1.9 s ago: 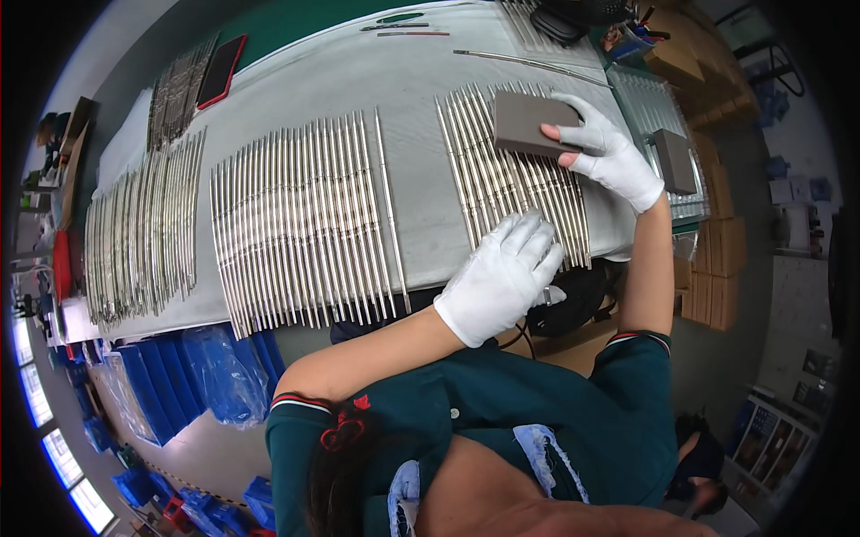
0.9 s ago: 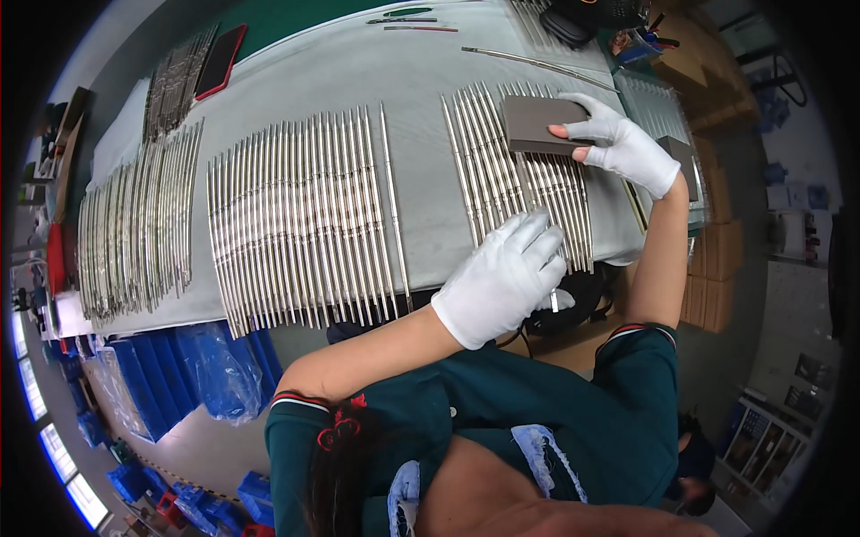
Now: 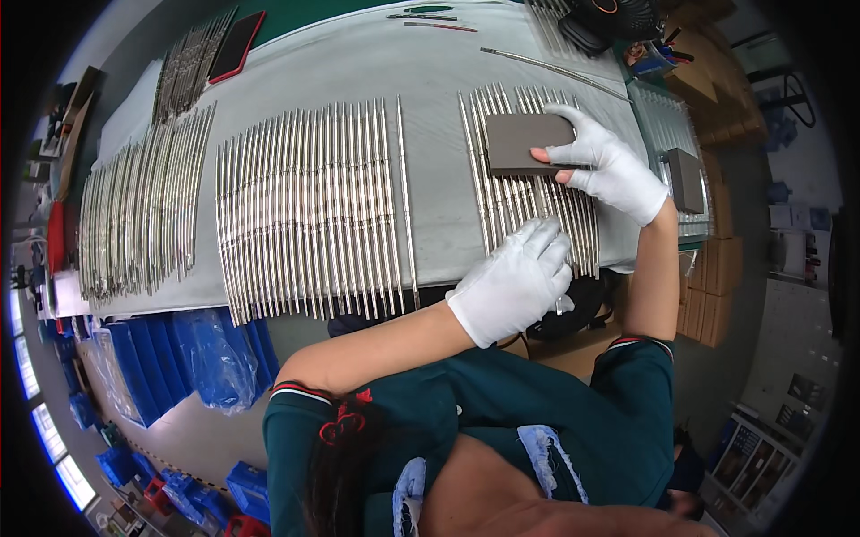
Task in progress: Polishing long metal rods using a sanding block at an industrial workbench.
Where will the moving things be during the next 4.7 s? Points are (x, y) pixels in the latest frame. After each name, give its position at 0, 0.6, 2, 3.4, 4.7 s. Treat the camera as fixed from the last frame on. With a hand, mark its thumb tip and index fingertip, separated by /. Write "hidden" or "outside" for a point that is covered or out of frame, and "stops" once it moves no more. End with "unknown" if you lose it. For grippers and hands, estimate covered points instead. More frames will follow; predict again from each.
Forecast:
gray sanding block: (529, 144) (531, 142) (609, 90) (623, 92) (419, 155)
left hand: (562, 304)/(553, 269) (562, 304)/(553, 270) (557, 305)/(555, 268) (430, 324)/(412, 234) (449, 320)/(443, 282)
right hand: (573, 177)/(546, 147) (571, 178)/(547, 147) (611, 132)/(622, 92) (615, 122)/(638, 102) (462, 185)/(424, 161)

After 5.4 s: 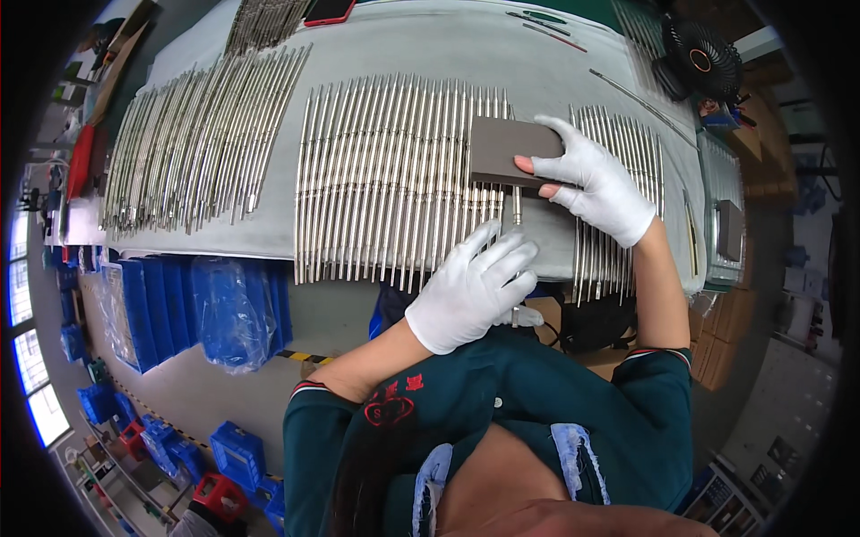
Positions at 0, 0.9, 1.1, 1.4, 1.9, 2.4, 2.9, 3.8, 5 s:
gray sanding block: (515, 152) (570, 143) (508, 154) (635, 100) (689, 125) stops
small bunch of metal rods: (478, 193) (478, 193) (478, 193) (478, 193) (478, 193) (493, 185) (520, 190) (535, 193) (556, 196)
small bunch of metal rods: (423, 180) (423, 180) (423, 180) (423, 180) (423, 180) (423, 180) (423, 180) (423, 180) (473, 180)
left hand: (532, 314)/(522, 280) (530, 320)/(532, 274) (528, 319)/(534, 275) (513, 307)/(528, 259) (511, 306)/(526, 253) (503, 314)/(508, 230) (524, 325)/(543, 246) (528, 294)/(528, 211) (504, 310)/(499, 217)
right hand: (560, 192)/(535, 163) (582, 182)/(565, 142) (547, 197)/(521, 163) (636, 145)/(650, 107) (675, 150)/(703, 135) (669, 148)/(697, 132) stops

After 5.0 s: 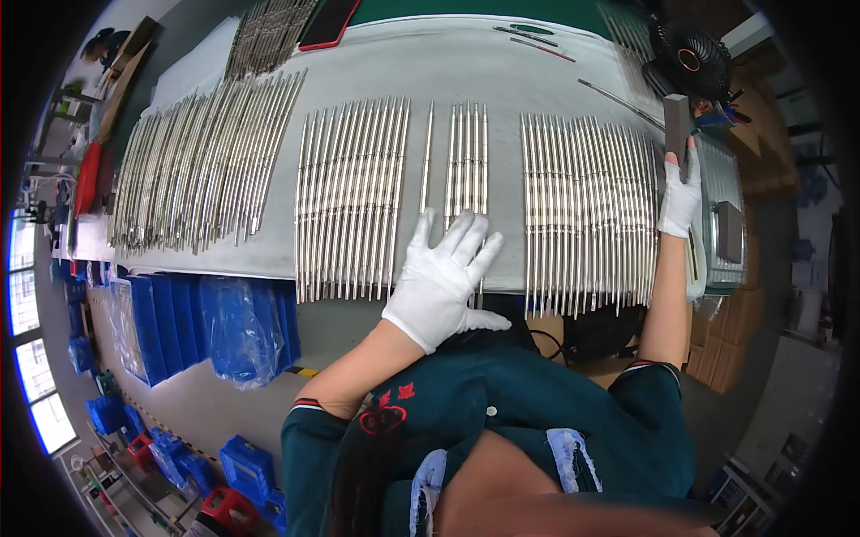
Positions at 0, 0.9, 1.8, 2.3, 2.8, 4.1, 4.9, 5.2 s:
gray sanding block: (677, 128) (678, 127) (677, 130) (678, 129) (680, 129) (673, 129) (600, 135) (522, 186)
small bunch of metal rods: (465, 199) (459, 202) (492, 214) stops
small bunch of metal rods: (375, 196) (375, 196) (377, 193) (410, 196) (399, 194) (447, 195) stops
long metal rod: hidden hidden hidden hidden hidden (514, 206) (514, 217) (518, 226)
left hand: (500, 324)/(492, 233) (492, 329)/(485, 240) (433, 302)/(397, 215) (466, 322)/(442, 226) (446, 316)/(416, 225) (515, 316)/(529, 248) (520, 329)/(530, 291) (530, 331)/(524, 299)
right hand: (667, 153)/(688, 137) (668, 151)/(688, 137) (667, 151)/(685, 137) (670, 150)/(688, 136) (671, 152)/(688, 137) (664, 150)/(682, 136) (610, 182)/(616, 140) (552, 218)/(525, 186)

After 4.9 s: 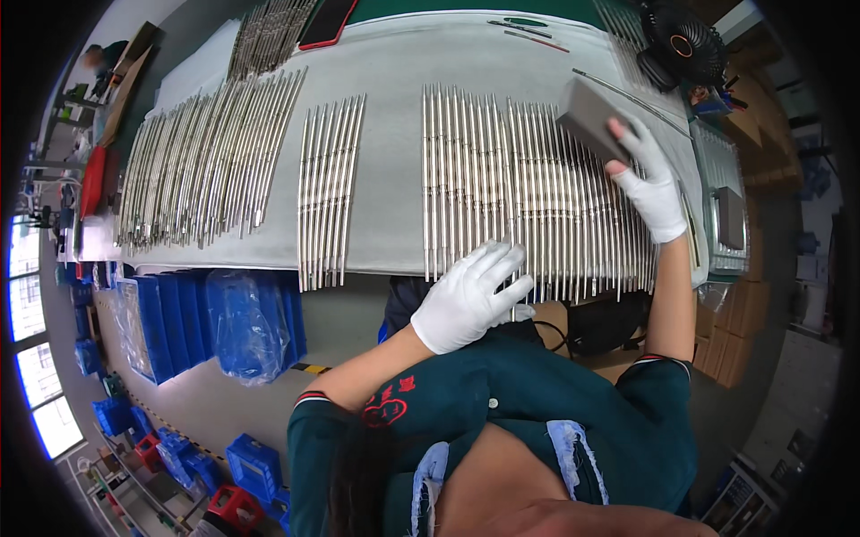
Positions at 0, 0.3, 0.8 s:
gray sanding block: (595, 122) (519, 173) (522, 175)
right hand: (607, 169)/(611, 127) (550, 204)/(522, 173) (561, 208)/(533, 180)

